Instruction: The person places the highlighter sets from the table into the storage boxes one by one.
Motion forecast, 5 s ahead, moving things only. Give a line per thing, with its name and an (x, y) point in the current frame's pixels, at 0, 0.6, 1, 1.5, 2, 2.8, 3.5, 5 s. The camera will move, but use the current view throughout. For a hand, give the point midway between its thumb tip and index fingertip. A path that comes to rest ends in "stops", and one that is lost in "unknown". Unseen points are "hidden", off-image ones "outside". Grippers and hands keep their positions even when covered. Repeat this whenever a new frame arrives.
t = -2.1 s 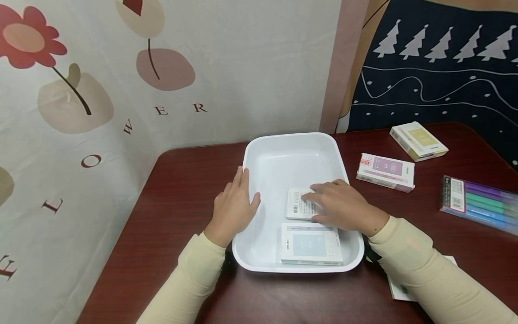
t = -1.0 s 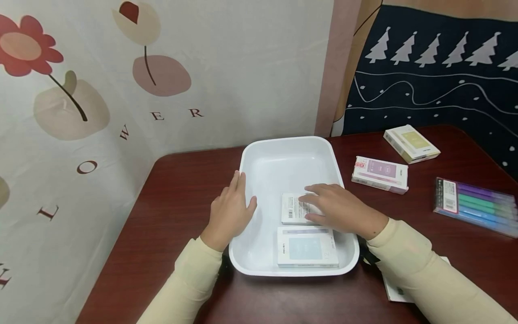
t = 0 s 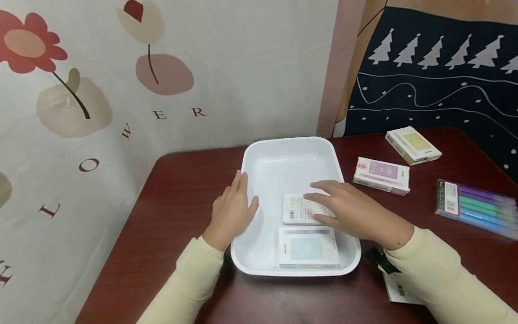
white highlighter box with barcode and text: (405, 286) (405, 286) (405, 286) (405, 286) (405, 286) (405, 286) (416, 286) (407, 262)
right hand: (303, 210) (327, 217) (341, 225) (360, 250) (368, 266) (370, 269) (373, 273) (364, 261)

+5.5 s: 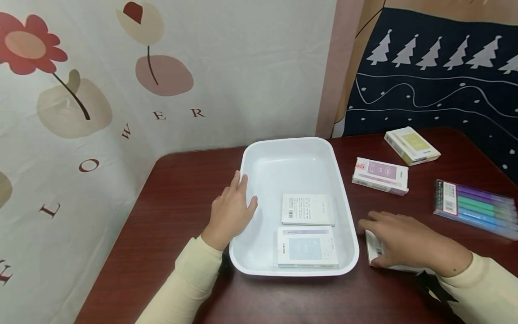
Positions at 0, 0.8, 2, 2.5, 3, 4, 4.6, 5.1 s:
white highlighter box with barcode and text: (397, 251) (391, 237) (390, 233) (390, 226) (387, 221) (384, 211) (377, 207) (369, 206)
right hand: (358, 252) (356, 240) (365, 238) (364, 231) (362, 225) (363, 212) (354, 209) (349, 210)

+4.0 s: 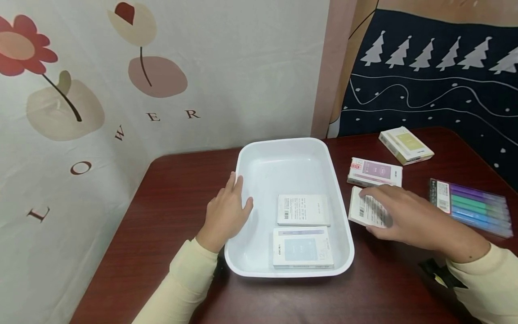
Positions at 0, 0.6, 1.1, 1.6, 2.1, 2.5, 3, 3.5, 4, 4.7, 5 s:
white highlighter box with barcode and text: (379, 211) (372, 207) (365, 206) (362, 208) (360, 208) (353, 208) (345, 202) (335, 196) (325, 191) (318, 180) (315, 178)
right hand: (358, 212) (349, 209) (344, 211) (344, 214) (343, 214) (337, 213) (328, 209) (319, 203) (309, 198) (302, 187) (299, 185)

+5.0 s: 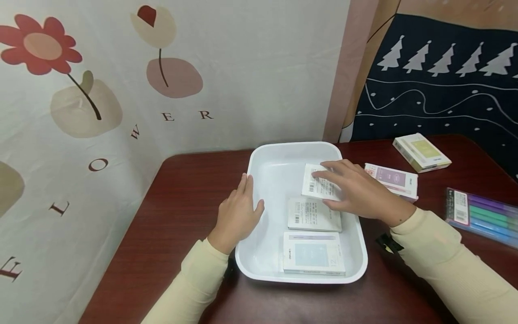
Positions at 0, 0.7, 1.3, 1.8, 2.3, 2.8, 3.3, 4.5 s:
white highlighter box with barcode and text: (328, 183) (322, 182) (315, 178) (314, 175) (311, 178) (312, 179) (313, 181) (314, 184)
right hand: (312, 189) (306, 187) (300, 183) (298, 181) (295, 184) (296, 184) (297, 186) (299, 188)

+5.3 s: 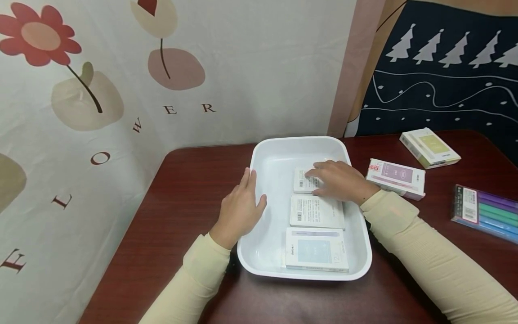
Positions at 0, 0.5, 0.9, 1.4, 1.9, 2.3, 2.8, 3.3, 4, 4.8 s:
right hand: (303, 185) (304, 185) (304, 185) (304, 182) (304, 182) (305, 175) (326, 165) (338, 157) (351, 160) (359, 170)

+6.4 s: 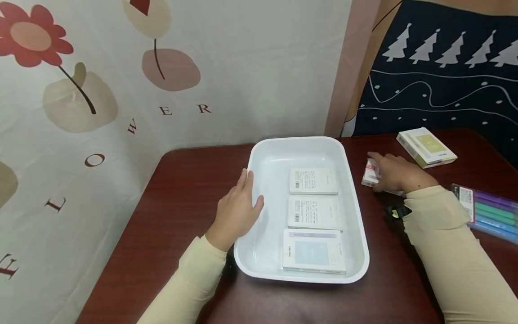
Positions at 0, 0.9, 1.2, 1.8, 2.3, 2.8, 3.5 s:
white and purple highlighter box: (391, 178) (387, 179) (385, 178) (381, 173) (379, 170) (379, 167) (375, 161)
right hand: (366, 174) (364, 176) (362, 174) (358, 168) (357, 164) (358, 158) (357, 152)

